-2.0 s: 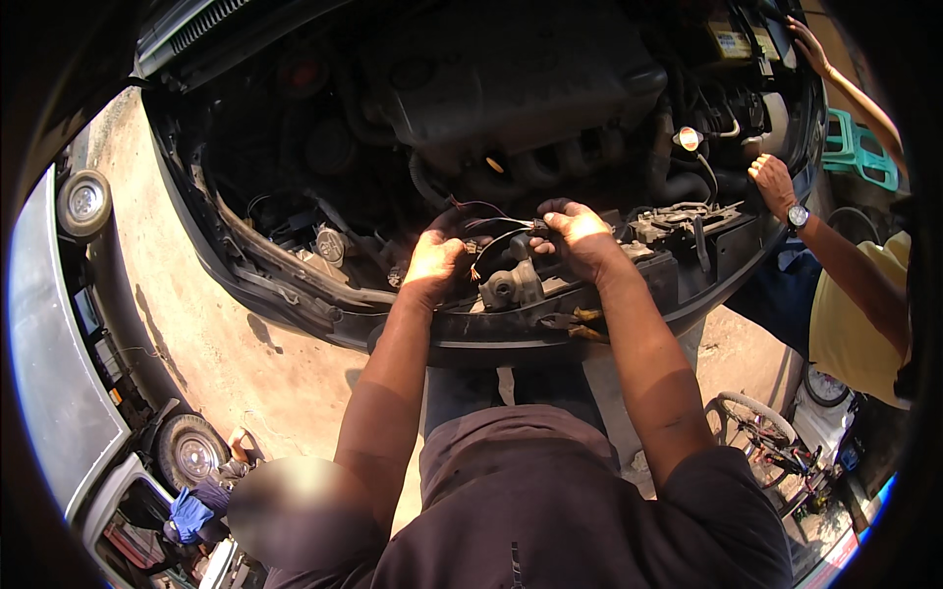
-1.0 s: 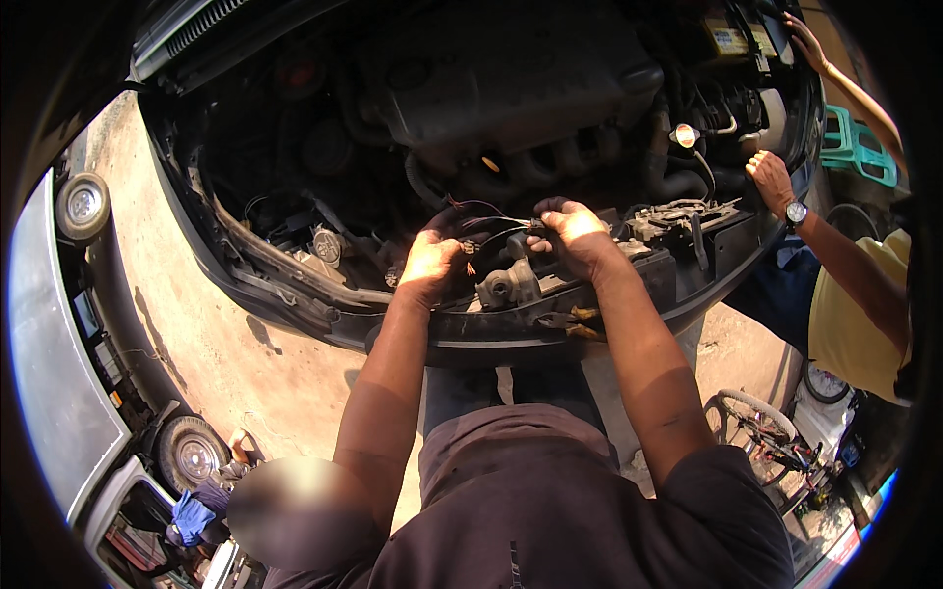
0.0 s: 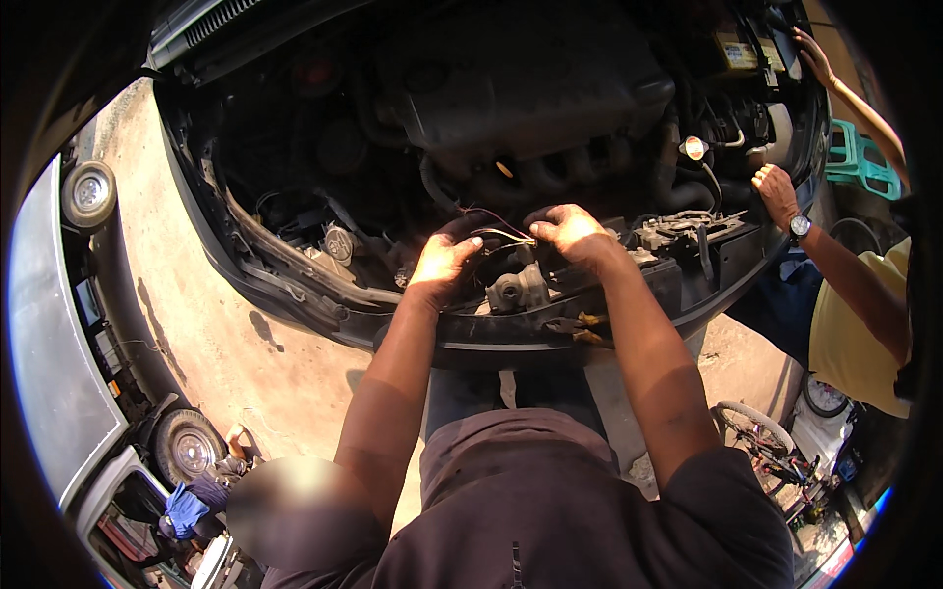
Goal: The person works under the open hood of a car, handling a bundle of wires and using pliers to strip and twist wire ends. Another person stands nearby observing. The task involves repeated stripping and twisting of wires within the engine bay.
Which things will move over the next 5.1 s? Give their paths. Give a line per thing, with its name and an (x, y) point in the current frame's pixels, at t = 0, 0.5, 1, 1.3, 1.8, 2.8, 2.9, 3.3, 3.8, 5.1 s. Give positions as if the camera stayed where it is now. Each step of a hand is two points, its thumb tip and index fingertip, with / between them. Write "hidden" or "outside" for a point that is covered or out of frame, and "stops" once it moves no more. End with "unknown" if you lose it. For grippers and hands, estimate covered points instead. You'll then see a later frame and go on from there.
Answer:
left hand: (484, 240)/(488, 219) (476, 252)/(469, 233) (476, 223)/(480, 216) (470, 239)/(476, 229) (466, 271)/(467, 245) (474, 230)/(469, 227) (474, 233)/(469, 230) (481, 239)/(481, 233) (482, 246)/(465, 226) (488, 248)/(470, 226)
right hand: (532, 228)/(531, 226) (511, 216)/(514, 212) (509, 223)/(510, 219) (522, 234)/(518, 222) (499, 208)/(500, 199) (499, 235)/(492, 229) (495, 237)/(489, 232) (505, 228)/(499, 225) (495, 236)/(486, 231) (495, 236)/(492, 226)

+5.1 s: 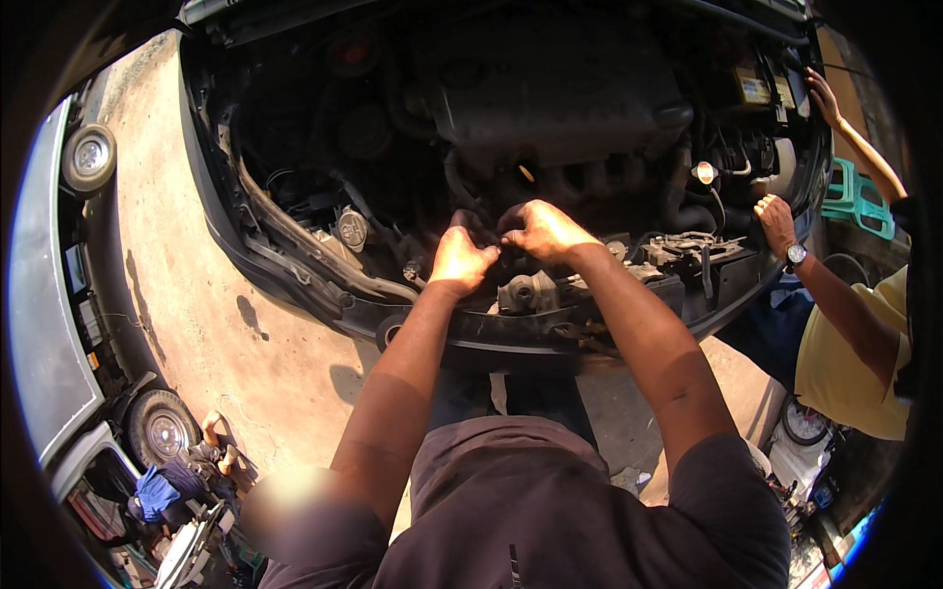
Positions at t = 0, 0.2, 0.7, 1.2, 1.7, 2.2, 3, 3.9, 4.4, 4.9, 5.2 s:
right hand: (507, 239)/(504, 229) (503, 245)/(503, 231) (509, 233)/(489, 222) (504, 243)/(498, 235) (530, 247)/(502, 236) (516, 252)/(505, 242) (511, 249)/(497, 234) (518, 248)/(499, 237) (500, 234)/(500, 243) (514, 242)/(505, 233) (509, 236)/(501, 242)

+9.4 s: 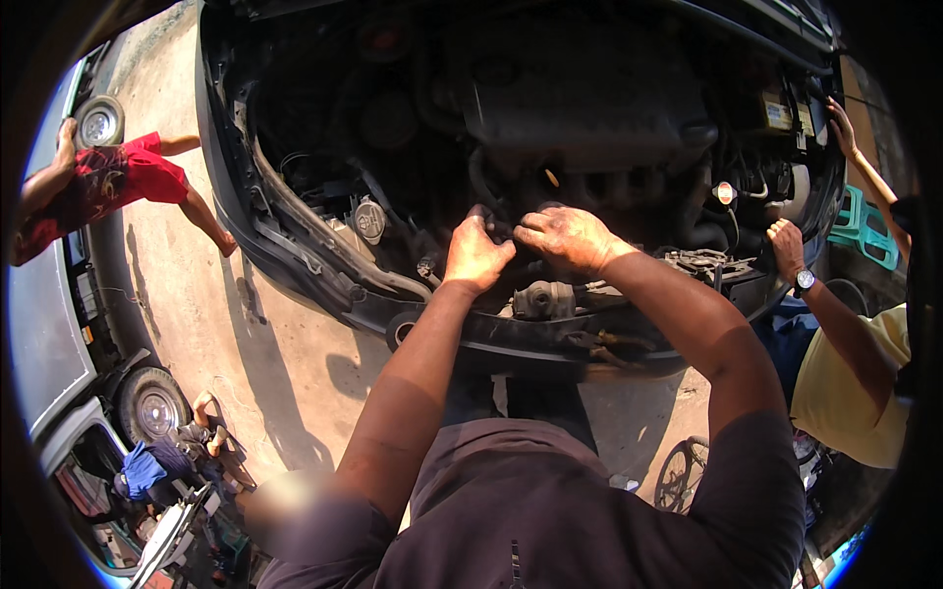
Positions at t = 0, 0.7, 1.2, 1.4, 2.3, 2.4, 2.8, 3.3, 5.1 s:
roll of black electrical tape: (404, 333) (404, 333) (404, 333) (404, 333) (404, 333) (404, 333) (404, 333) (404, 333) (579, 582)
left hand: (513, 243)/(494, 229) (506, 237)/(495, 225) (511, 229)/(506, 227) (510, 229)/(505, 231) (507, 238)/(508, 239) (507, 237)/(508, 240) (511, 243)/(507, 239) (504, 239)/(498, 233) outside/(576, 570)
right hand: (533, 246)/(522, 233) (532, 236)/(523, 227) (533, 231)/(529, 219) (535, 233)/(531, 220) (530, 252)/(520, 236) (531, 252)/(522, 241) (537, 253)/(526, 244) (556, 237)/(544, 220) (646, 489)/(643, 472)

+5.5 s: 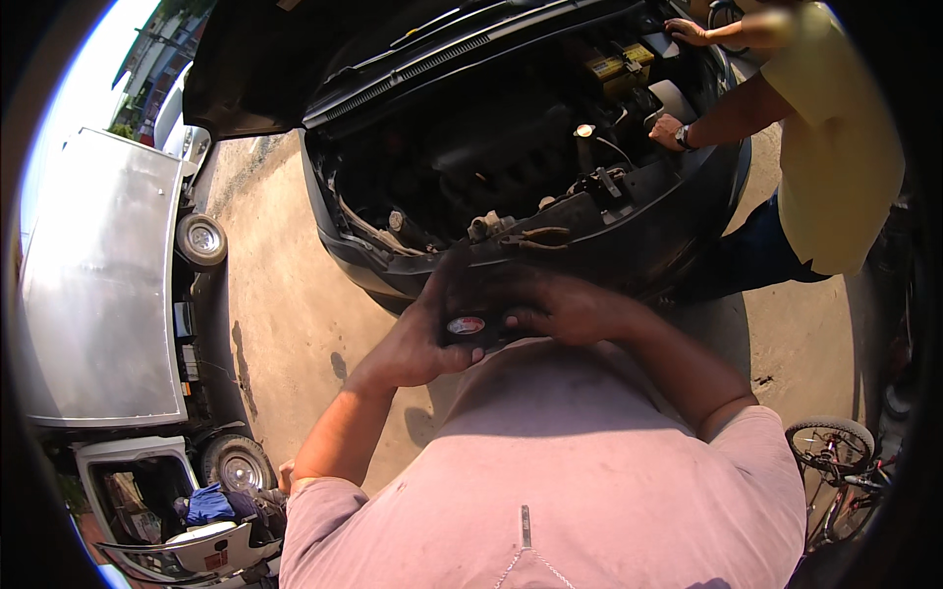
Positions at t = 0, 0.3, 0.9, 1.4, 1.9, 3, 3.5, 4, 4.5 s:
roll of black electrical tape: (466, 327) (459, 350) (398, 296) (414, 273) (430, 251) stops
left hand: (484, 356)/(458, 242) (478, 392)/(485, 297) (415, 302)/(402, 276) (456, 285)/(450, 247) (433, 268)/(439, 259) (466, 231)/(468, 232) (474, 234)/(477, 235) (481, 230)/(484, 231) (487, 231)/(489, 231)
right hand: (513, 316)/(491, 290) (499, 340)/(491, 329) (616, 267)/(615, 279) (481, 286)/(486, 280) (446, 266)/(451, 257) (491, 199)/(491, 206) (479, 199)/(479, 204) (484, 219)/(490, 222) (506, 230)/(513, 231)

